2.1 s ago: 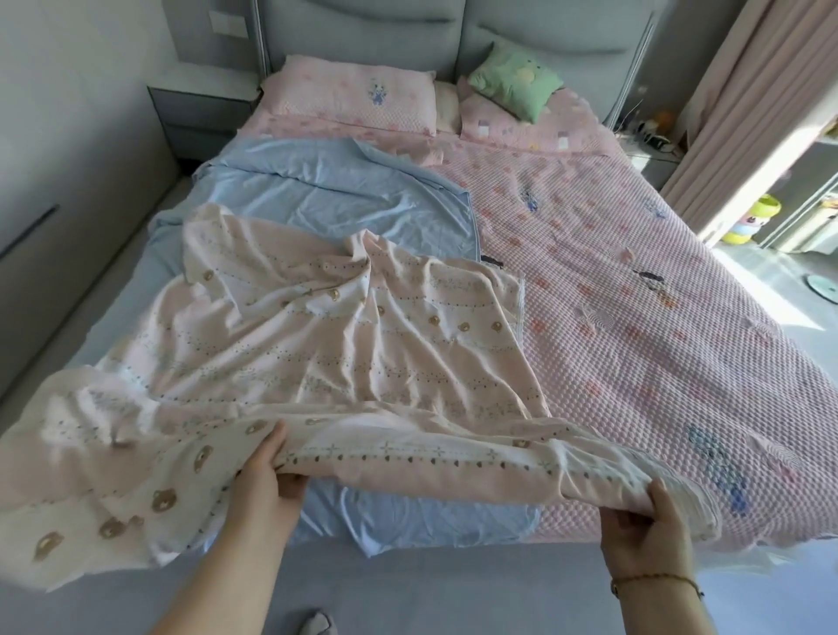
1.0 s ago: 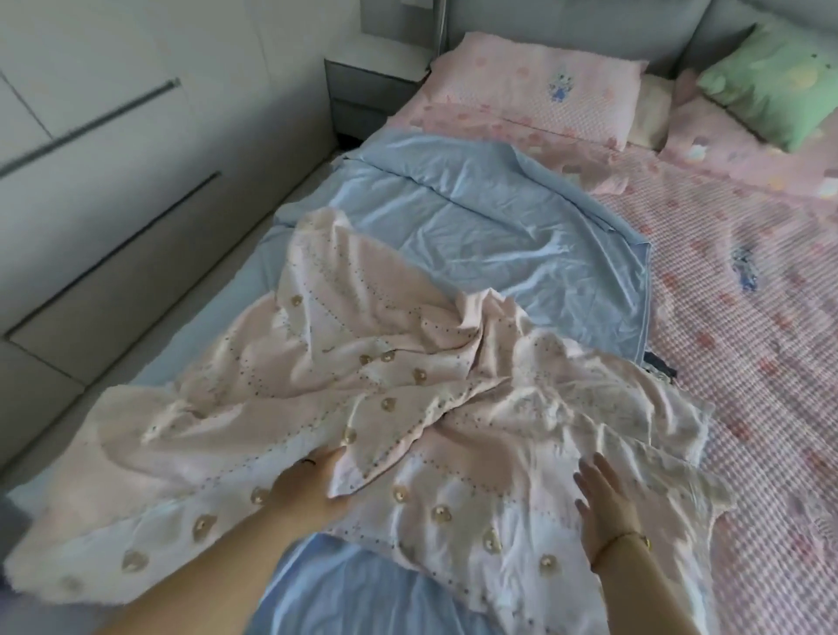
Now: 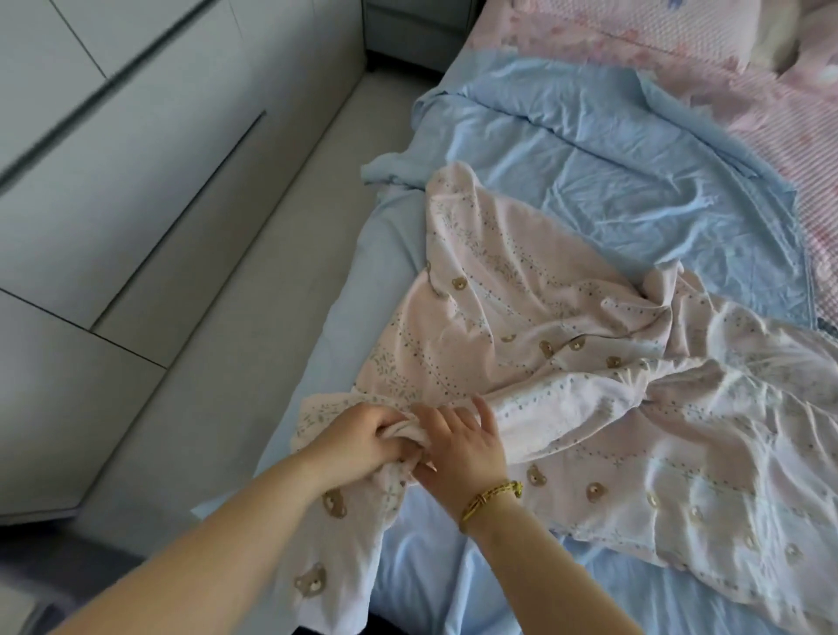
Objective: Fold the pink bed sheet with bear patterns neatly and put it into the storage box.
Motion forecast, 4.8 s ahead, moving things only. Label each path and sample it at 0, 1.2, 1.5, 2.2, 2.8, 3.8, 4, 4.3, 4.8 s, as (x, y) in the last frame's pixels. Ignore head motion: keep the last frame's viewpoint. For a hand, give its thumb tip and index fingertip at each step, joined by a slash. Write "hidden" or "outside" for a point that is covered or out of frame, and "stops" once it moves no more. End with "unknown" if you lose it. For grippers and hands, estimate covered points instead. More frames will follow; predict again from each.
pink bed sheet with bear patterns: (563, 399) (601, 369) (585, 392) (523, 367) (509, 361) (553, 363) (559, 385) (558, 393) (534, 377)
left hand: (420, 440)/(423, 440) (397, 377)/(415, 339) (391, 394)/(400, 329) (295, 355)/(316, 344) (316, 319)/(309, 322) (360, 232)/(354, 244) (342, 251)/(322, 240) (343, 361)/(313, 330) (313, 339)/(318, 337)
right hand: (396, 466)/(407, 424) (541, 368)/(537, 356) (545, 387)/(531, 369) (489, 256)/(480, 239) (422, 282)/(456, 278) (441, 342)/(451, 338) (472, 294)/(494, 265) (495, 415)/(487, 424) (453, 415)/(442, 430)

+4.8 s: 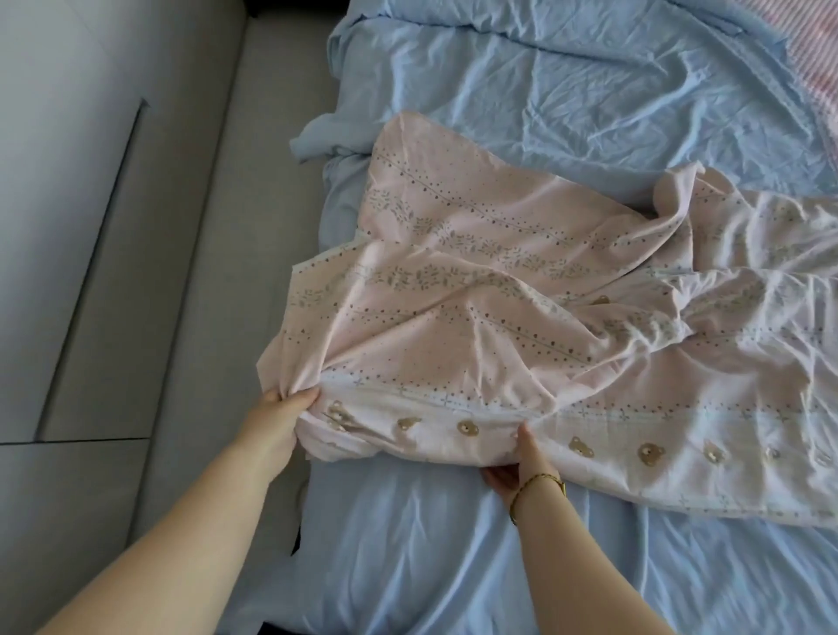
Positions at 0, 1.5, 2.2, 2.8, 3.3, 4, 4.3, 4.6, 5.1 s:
pink bed sheet with bear patterns: (563, 334) (613, 343) (577, 345) (557, 366) (557, 366) (535, 358) (513, 309) (510, 297) (517, 323)
left hand: (317, 390)/(321, 384) (364, 363)/(388, 359) (318, 425)/(293, 421) (111, 333)/(134, 331) (289, 194)/(304, 198) (420, 173)/(420, 178) (377, 75)/(374, 74) (349, 115)/(332, 112) (392, 114)/(405, 119)
right hand: (507, 421)/(498, 439) (618, 468)/(605, 444) (579, 478)/(649, 471) (349, 372)/(391, 353) (387, 312)/(438, 324) (385, 290)/(424, 322) (334, 257)/(377, 266) (311, 162)/(349, 243) (365, 341)/(391, 394)

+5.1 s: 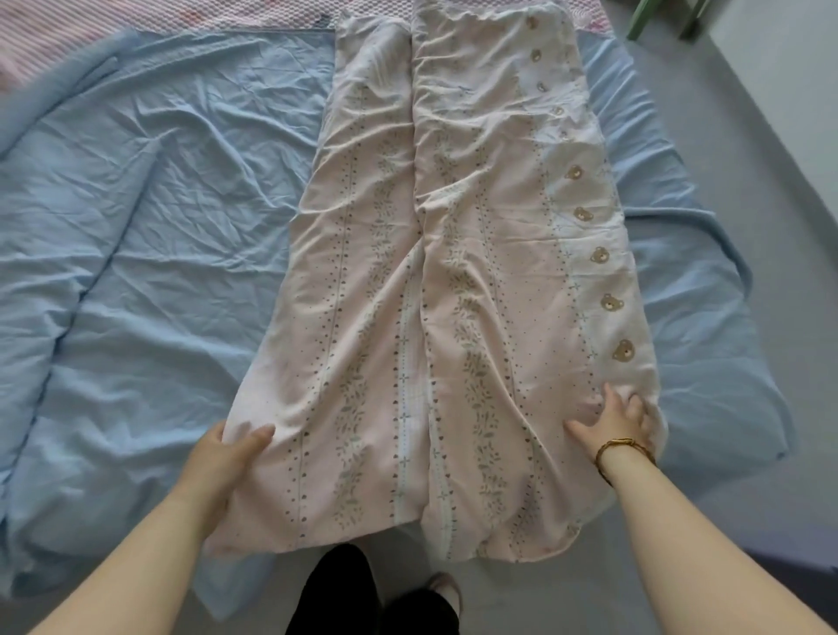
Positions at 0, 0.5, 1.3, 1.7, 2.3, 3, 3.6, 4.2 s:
pink bed sheet with bear patterns: (452, 288) (505, 290) (525, 295) (527, 333) (519, 278) (501, 205) (510, 175) (506, 141)
left hand: (275, 421)/(268, 406) (478, 553)/(487, 504) (428, 495)/(429, 474) outside (424, 310)/(409, 280) (389, 264)/(377, 237) (394, 252)/(387, 220) (431, 74)/(401, 86)
right hand: (564, 415)/(604, 380) (430, 423)/(443, 394) (568, 459)/(568, 452) (599, 465)/(593, 482) (510, 326)/(537, 295) (477, 139)/(477, 143) (512, 145)/(530, 120) (509, 159)/(526, 146)

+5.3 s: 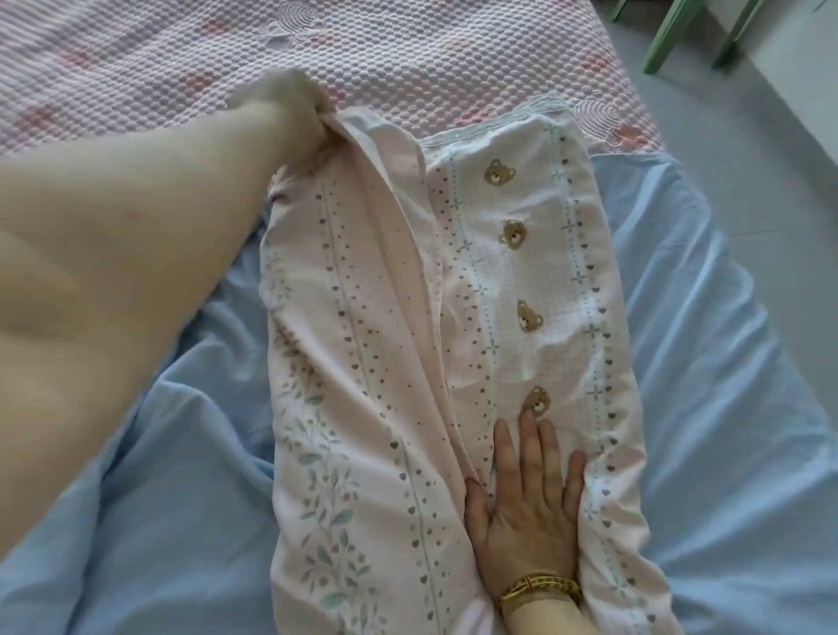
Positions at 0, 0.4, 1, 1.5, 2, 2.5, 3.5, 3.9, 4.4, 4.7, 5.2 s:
pink bed sheet with bear patterns: (463, 399) (464, 395) (470, 563) outside outside hidden (475, 497) outside hidden hidden hidden
right hand: (479, 463)/(512, 399) (487, 456)/(501, 411) outside/(535, 537) outside unknown

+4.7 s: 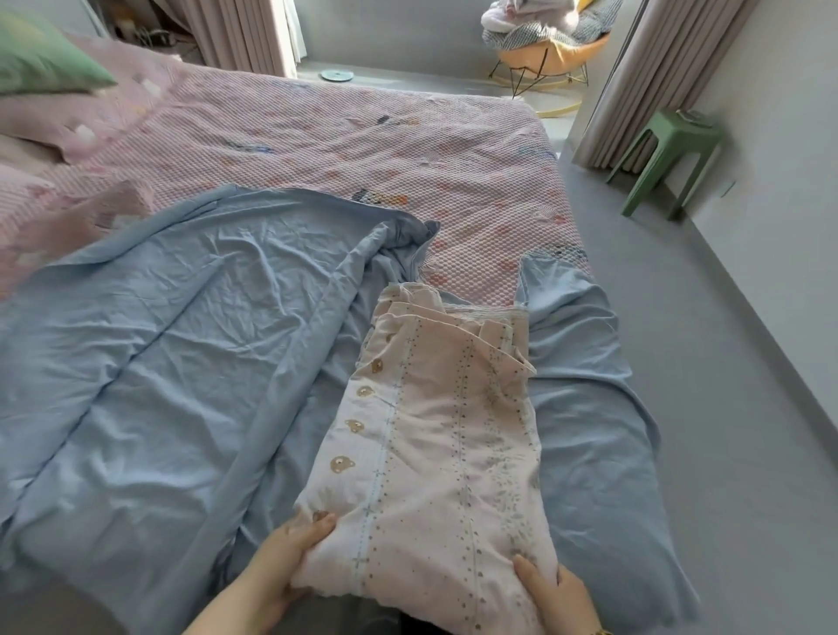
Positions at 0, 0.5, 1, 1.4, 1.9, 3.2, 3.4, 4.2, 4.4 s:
pink bed sheet with bear patterns: (432, 458) (461, 360) (451, 352) (445, 354) (453, 341) outside outside outside outside
left hand: (341, 520)/(345, 511) (386, 329)/(391, 325) (408, 327)/(371, 332) (410, 313)/(390, 337) (428, 321)/(422, 328) outside outside outside outside
right hand: (504, 556)/(514, 555) (538, 362)/(521, 356) (496, 348)/(518, 345) (485, 360)/(498, 372) (484, 351)/(488, 354) outside outside outside outside

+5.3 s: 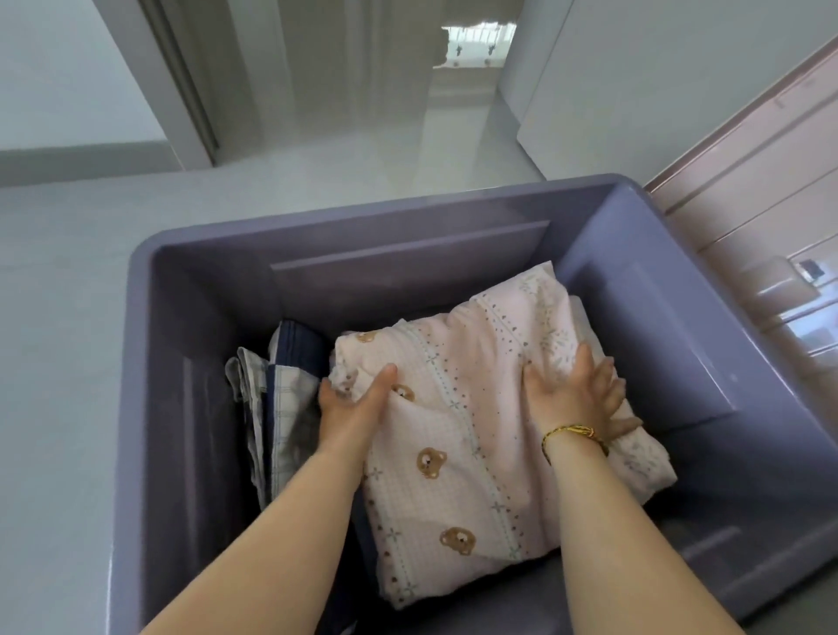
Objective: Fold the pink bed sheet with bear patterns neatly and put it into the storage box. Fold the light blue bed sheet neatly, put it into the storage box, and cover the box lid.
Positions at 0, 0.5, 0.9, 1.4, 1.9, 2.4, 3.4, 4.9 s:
pink bed sheet with bear patterns: (484, 432) (478, 426) (454, 413) (456, 423) (456, 423) hidden hidden hidden
left hand: (390, 363)/(334, 369) (432, 369)/(421, 338) (417, 381)/(398, 339) (410, 388)/(398, 341) outside unknown
right hand: (527, 362)/(587, 338) (471, 350)/(501, 314) (455, 365)/(481, 332) (452, 376)/(480, 338) (115, 269)/(118, 263) unknown

